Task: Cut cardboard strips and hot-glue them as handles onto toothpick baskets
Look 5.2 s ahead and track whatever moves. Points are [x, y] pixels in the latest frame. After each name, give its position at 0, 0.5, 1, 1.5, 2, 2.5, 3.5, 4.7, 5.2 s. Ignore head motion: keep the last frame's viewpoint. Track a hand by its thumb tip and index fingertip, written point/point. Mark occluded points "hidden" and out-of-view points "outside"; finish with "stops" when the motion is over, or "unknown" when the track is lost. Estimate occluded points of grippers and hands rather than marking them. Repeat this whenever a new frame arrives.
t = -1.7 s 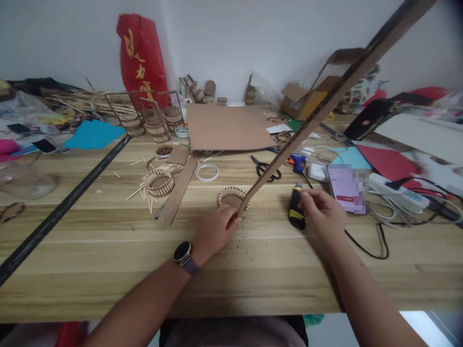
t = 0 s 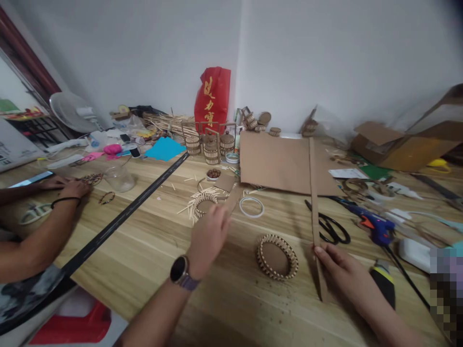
long narrow cardboard strip: [315, 212] [314, 220] [318, 235] [320, 243] stops
round toothpick basket: [205, 205] [224, 203] [246, 228] stops
blue hot glue gun: [375, 225] [375, 225] [375, 225] [375, 225] [375, 225] [375, 225] [366, 216] [459, 291] [364, 260]
left hand: [229, 219]/[229, 216] [223, 217]/[223, 223] [251, 248]/[254, 243] [275, 282]/[283, 267] [276, 283]/[281, 266] [276, 283]/[283, 268] [269, 283]/[281, 271] outside [279, 272]/[281, 277]
right hand: [310, 248]/[317, 260] [313, 251]/[315, 268] [309, 252]/[312, 270] [360, 273]/[355, 278] outside [405, 322]/[401, 321] [362, 219]/[369, 218] [416, 304]/[413, 297] [341, 274]/[336, 263]

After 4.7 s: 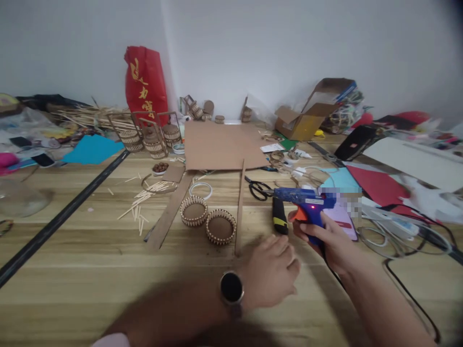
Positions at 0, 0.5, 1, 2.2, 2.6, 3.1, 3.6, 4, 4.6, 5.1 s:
round toothpick basket: [221, 227] [224, 226] [211, 263] [241, 243] [241, 248] [234, 230] [229, 228] stops
blue hot glue gun: [310, 205] [266, 206] [265, 210] [265, 217] [263, 217] [274, 213] [281, 228] [279, 236] [275, 239] [273, 240]
left hand: [299, 287]/[292, 260] [222, 237]/[224, 240] [210, 266]/[209, 263] [249, 241]/[245, 241] [247, 280]/[236, 255] [242, 252]/[228, 238] [237, 246]/[227, 234] stops
right hand: [294, 222]/[296, 218] [256, 220]/[256, 214] [254, 219]/[255, 217] [258, 234]/[261, 229] [258, 236]/[261, 230] [262, 222]/[269, 222] [275, 237]/[277, 243] [270, 248]/[275, 248] [264, 250]/[272, 252] [262, 250]/[270, 254]

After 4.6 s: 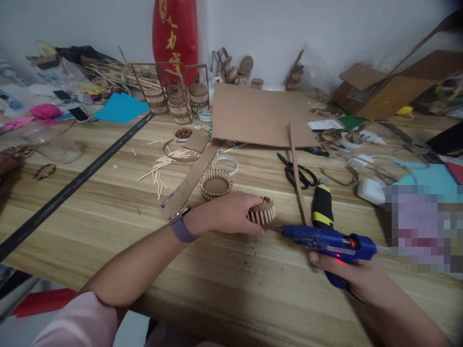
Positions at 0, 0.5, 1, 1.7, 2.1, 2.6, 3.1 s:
right hand: [305, 252]/[311, 254] [302, 251]/[308, 256] [301, 252]/[308, 258] [299, 252]/[313, 263] [300, 251]/[302, 249] [301, 254]/[305, 237] [302, 254]/[306, 246]

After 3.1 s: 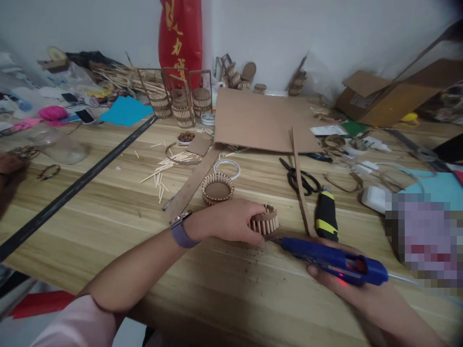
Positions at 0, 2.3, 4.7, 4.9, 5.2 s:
round toothpick basket: [261, 222] [262, 221] [253, 206] stops
blue hot glue gun: [339, 262] hidden [335, 247] [353, 236] [355, 242]
left hand: [262, 243]/[256, 229] [261, 239]/[257, 232] outside outside/[331, 329] [245, 219]/[250, 217]

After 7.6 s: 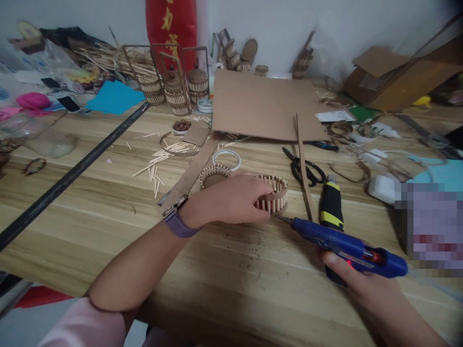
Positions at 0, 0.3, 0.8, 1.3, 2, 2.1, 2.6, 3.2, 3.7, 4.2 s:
right hand: [316, 247]/[322, 253] [315, 247]/[324, 249] [315, 248]/[310, 239] [314, 247]/[308, 239] [316, 248]/[312, 243] [314, 249]/[314, 249] [311, 249]/[317, 253] [311, 249]/[315, 251] [309, 248]/[315, 253] [311, 249]/[319, 258]

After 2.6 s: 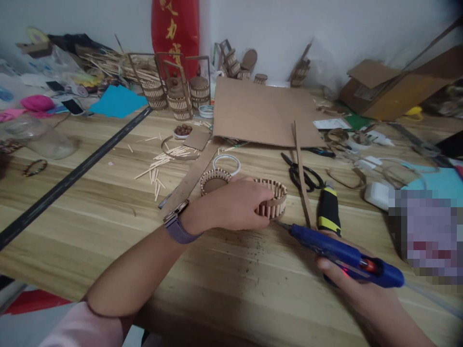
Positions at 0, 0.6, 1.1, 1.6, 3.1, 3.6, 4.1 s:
round toothpick basket: [268, 200] [269, 200] [267, 200] [268, 200] [278, 203] [273, 206] [274, 208]
blue hot glue gun: [344, 258] [345, 259] [343, 259] [345, 261] [326, 257] [363, 255] [355, 256]
left hand: [264, 218]/[256, 214] [264, 217]/[256, 215] [264, 217]/[256, 214] [264, 217]/[256, 215] [267, 220]/[258, 217] [270, 225]/[262, 221] [269, 228]/[262, 220]
right hand: [309, 254]/[315, 258] [309, 253]/[313, 256] [307, 253]/[313, 258] [309, 254]/[317, 263] [301, 252]/[317, 259] [335, 254]/[326, 249] [323, 255]/[323, 252]

